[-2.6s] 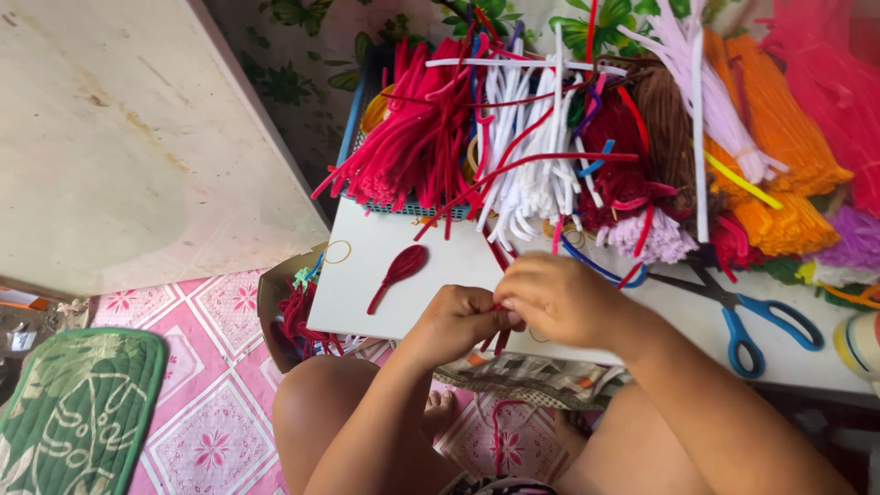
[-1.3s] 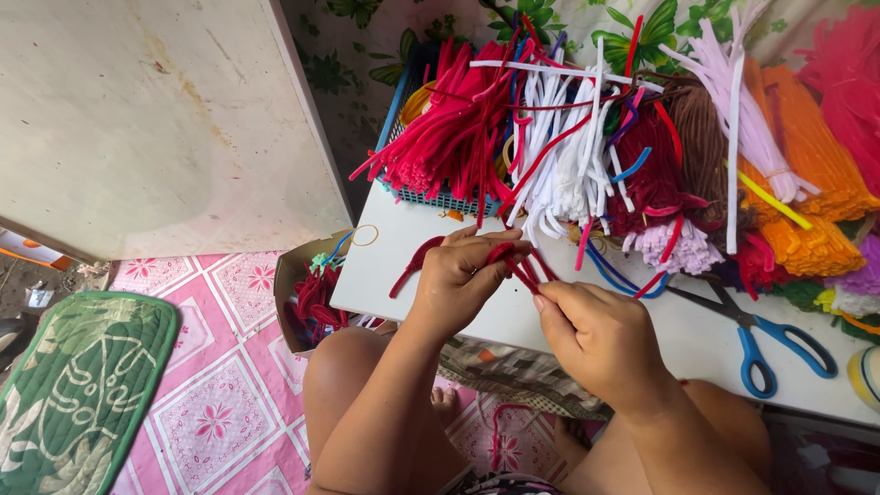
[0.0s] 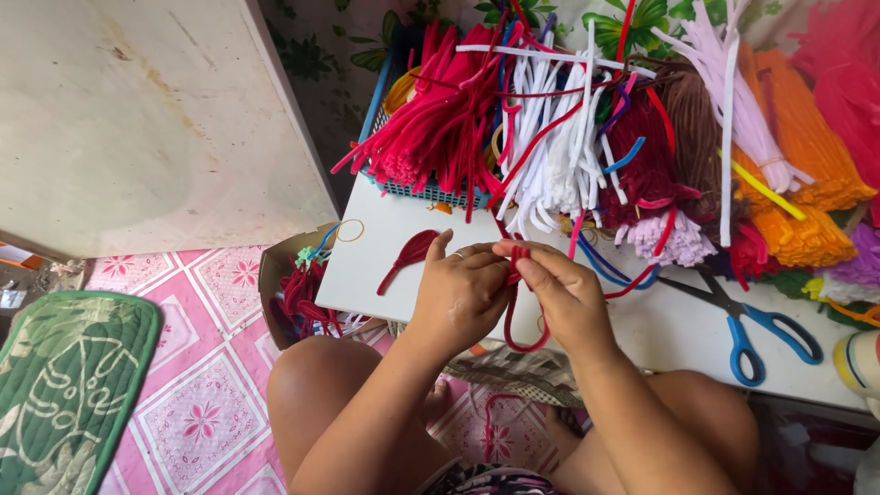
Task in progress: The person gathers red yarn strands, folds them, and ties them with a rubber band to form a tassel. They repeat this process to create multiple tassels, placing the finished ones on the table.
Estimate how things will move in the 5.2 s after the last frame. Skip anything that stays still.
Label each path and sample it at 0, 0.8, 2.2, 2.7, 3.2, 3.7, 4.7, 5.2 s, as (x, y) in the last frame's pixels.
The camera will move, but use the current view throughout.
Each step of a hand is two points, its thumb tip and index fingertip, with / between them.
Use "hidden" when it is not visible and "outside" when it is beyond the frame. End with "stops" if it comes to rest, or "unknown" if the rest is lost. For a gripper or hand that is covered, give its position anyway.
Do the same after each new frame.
dark red pipe cleaner bundle: (512, 264) (557, 303) (541, 359) (558, 374) (538, 369) (572, 344) (583, 272) (584, 246)
left hand: (507, 283)/(505, 282) (566, 313)/(545, 334) (564, 339)/(568, 341) (573, 351)/(553, 345) (569, 354)/(577, 358) (578, 340)/(571, 344) (587, 255)/(578, 261) (556, 245)/(553, 232)
right hand: (518, 261)/(502, 250) (634, 141)/(609, 141) (574, 341)/(583, 338) (606, 347)/(603, 357) (591, 343)/(583, 345) (603, 329)/(588, 322) (614, 264)/(611, 267) (613, 244)/(611, 252)

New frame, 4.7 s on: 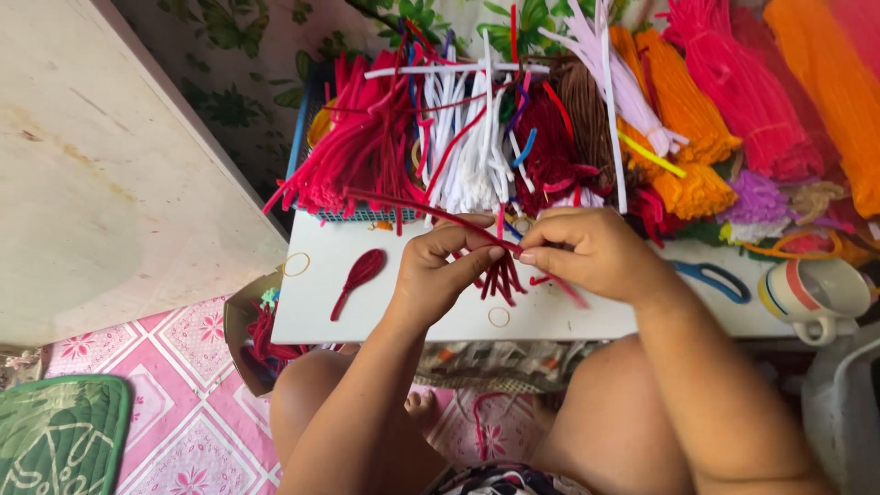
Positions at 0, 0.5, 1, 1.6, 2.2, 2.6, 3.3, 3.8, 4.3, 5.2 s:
dark red pipe cleaner bundle: (500, 267) (502, 243) (514, 253) (519, 260) (494, 286) (499, 307) (488, 324) (482, 327) (485, 318) (507, 305)
left hand: (501, 251)/(494, 258) (475, 247)/(471, 235) (502, 267)/(499, 267) (508, 260)/(499, 271) (487, 299)/(489, 256) (474, 320)/(474, 326) (530, 323)/(534, 331) (519, 324)/(532, 341) (512, 303)/(513, 313) (518, 298)/(517, 316)
right hand: (526, 255)/(524, 257) (527, 236)/(527, 243) (531, 247)/(537, 262) (489, 292)/(488, 284) (495, 298)/(503, 324) (512, 309)/(520, 314) (510, 301)/(494, 286) (509, 295)/(511, 293) (516, 284)/(524, 295) (501, 280)/(512, 285)

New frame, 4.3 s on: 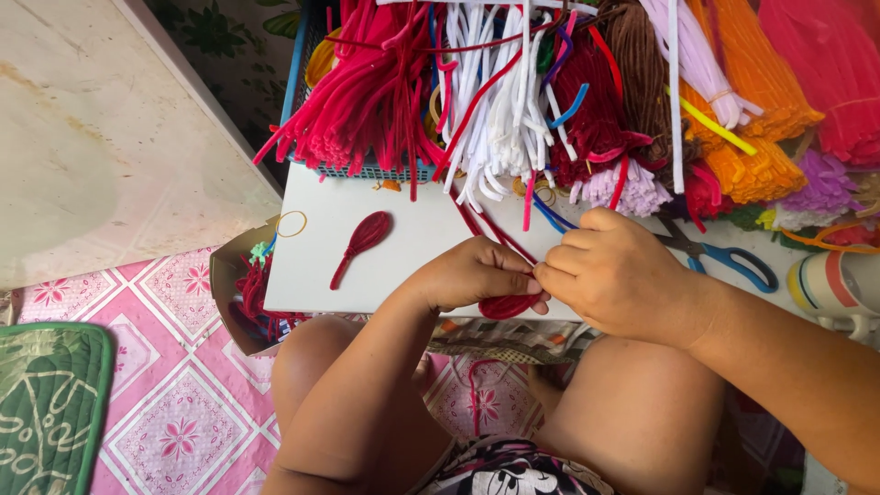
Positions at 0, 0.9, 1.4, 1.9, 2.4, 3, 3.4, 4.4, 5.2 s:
dark red pipe cleaner bundle: (509, 302) (539, 291) (541, 245) (545, 254) (553, 284) (519, 248) (536, 236) (514, 261) (379, 215)
left hand: (541, 287)/(541, 298) (547, 282)/(544, 301) (538, 248)/(532, 271) (539, 263)/(532, 277) (544, 292)/(536, 301) (521, 246)/(518, 259) (521, 231)/(523, 223) (542, 259)/(533, 274) (381, 220)/(370, 207)
right hand: (549, 268)/(557, 280) (538, 265)/(549, 270) (562, 255)/(559, 254) (558, 252)/(553, 246) (556, 269)/(562, 266) (525, 227)/(538, 224) (545, 240)/(547, 248) (548, 223)/(529, 220) (492, 256)/(494, 252)

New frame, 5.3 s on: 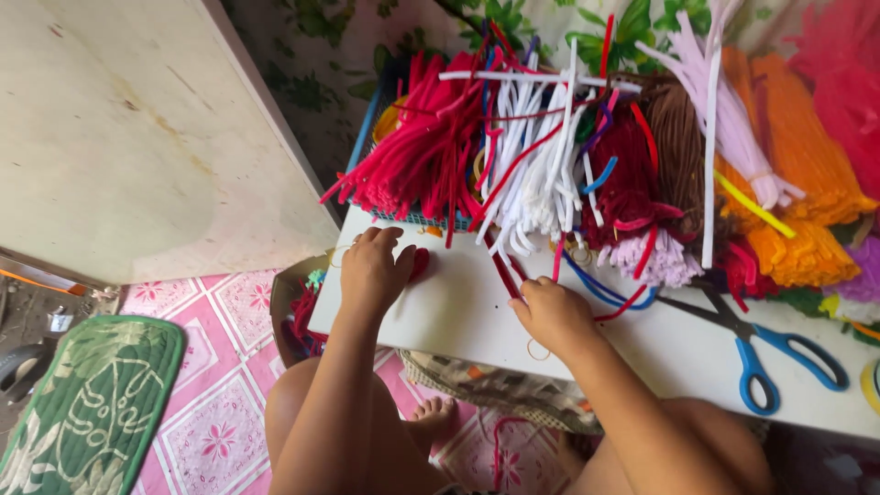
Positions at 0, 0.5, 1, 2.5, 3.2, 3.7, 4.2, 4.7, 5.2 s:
bunch of folded dark red pipe cleaners: (507, 275) (498, 290) (504, 300) (514, 290) (547, 324) (551, 325) (551, 344) (551, 364) (553, 336)
left hand: (412, 251)/(400, 234) (496, 281)/(492, 290) (505, 294)/(504, 296) (524, 288)/(522, 294) (550, 327)/(546, 333) (563, 327)/(551, 336) (566, 346)/(553, 356) (568, 370)/(570, 368) (569, 339)/(566, 339)
right hand: (516, 305)/(528, 299) (527, 313)/(525, 316) (528, 295)/(528, 290) (529, 292)/(529, 292) (559, 278)/(558, 292) (567, 280)/(562, 284) (584, 297)/(567, 295) (571, 311)/(561, 310) (567, 296)/(555, 290)

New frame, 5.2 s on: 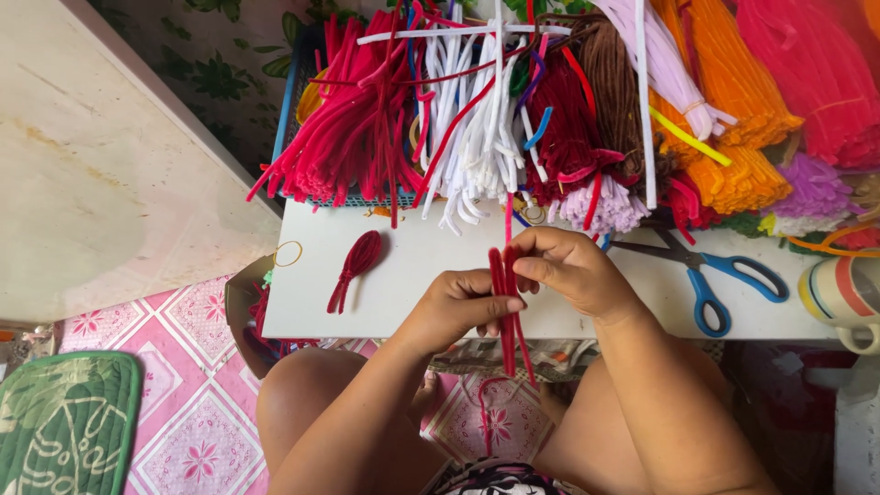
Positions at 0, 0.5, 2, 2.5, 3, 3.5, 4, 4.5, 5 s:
bunch of folded dark red pipe cleaners: (507, 305) (477, 255) (486, 270) (477, 262) (503, 298) (526, 306) (534, 300) (515, 287) (513, 265)
left hand: (524, 305)/(522, 305) (484, 250)/(489, 245) (480, 251)/(481, 251) (472, 247)/(471, 249) (491, 295)/(492, 285) (519, 318)/(523, 304) (524, 278)/(522, 286) (524, 254)/(522, 262) (533, 283)/(525, 307)
right hand: (516, 262)/(505, 257) (499, 262)/(490, 268) (496, 275)/(488, 293) (489, 286)/(483, 297) (521, 310)/(520, 320) (552, 307)/(543, 306) (536, 288)/(539, 296) (503, 289)/(499, 301) (504, 295)/(493, 310)

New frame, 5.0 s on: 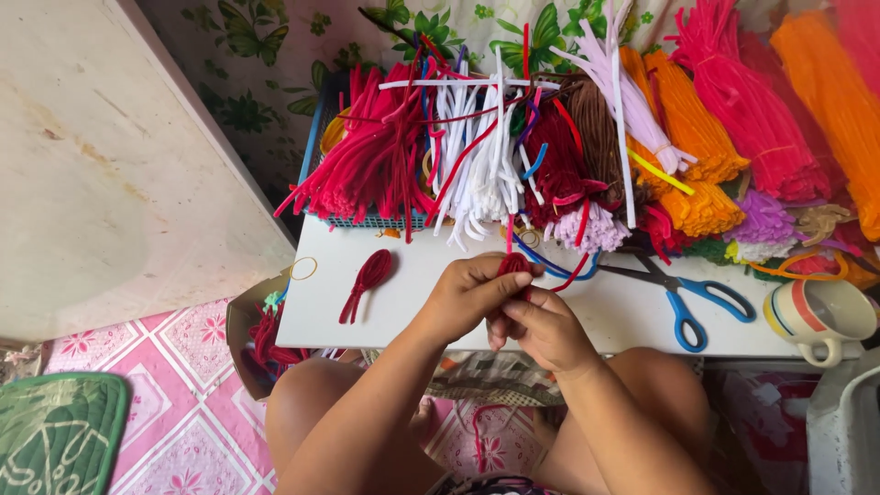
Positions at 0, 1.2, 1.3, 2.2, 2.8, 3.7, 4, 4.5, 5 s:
bunch of folded dark red pipe cleaners: (514, 272) (451, 305) (441, 298) (445, 244) (474, 257) (429, 262) (462, 284) (503, 306) (541, 328)
long dark red pipe cleaner: (410, 151) (407, 158) (408, 157) (465, 249) (515, 332) (524, 302) (519, 338) (502, 353) (555, 265)
left hand: (533, 282)/(526, 303) (471, 301)/(464, 321) (462, 294)/(462, 310) (463, 234)/(471, 247) (477, 266)/(474, 270) (433, 265)/(426, 275) (464, 290)/(456, 291) (503, 307)/(495, 308) (545, 333)/(524, 349)
right hand: (505, 303)/(495, 316) (416, 213)/(413, 223) (423, 207)/(411, 213) (592, 120)/(590, 109) (482, 271)/(482, 268) (646, 344)/(635, 325) (609, 290)/(587, 286) (509, 278)/(496, 266) (588, 196)/(571, 200)

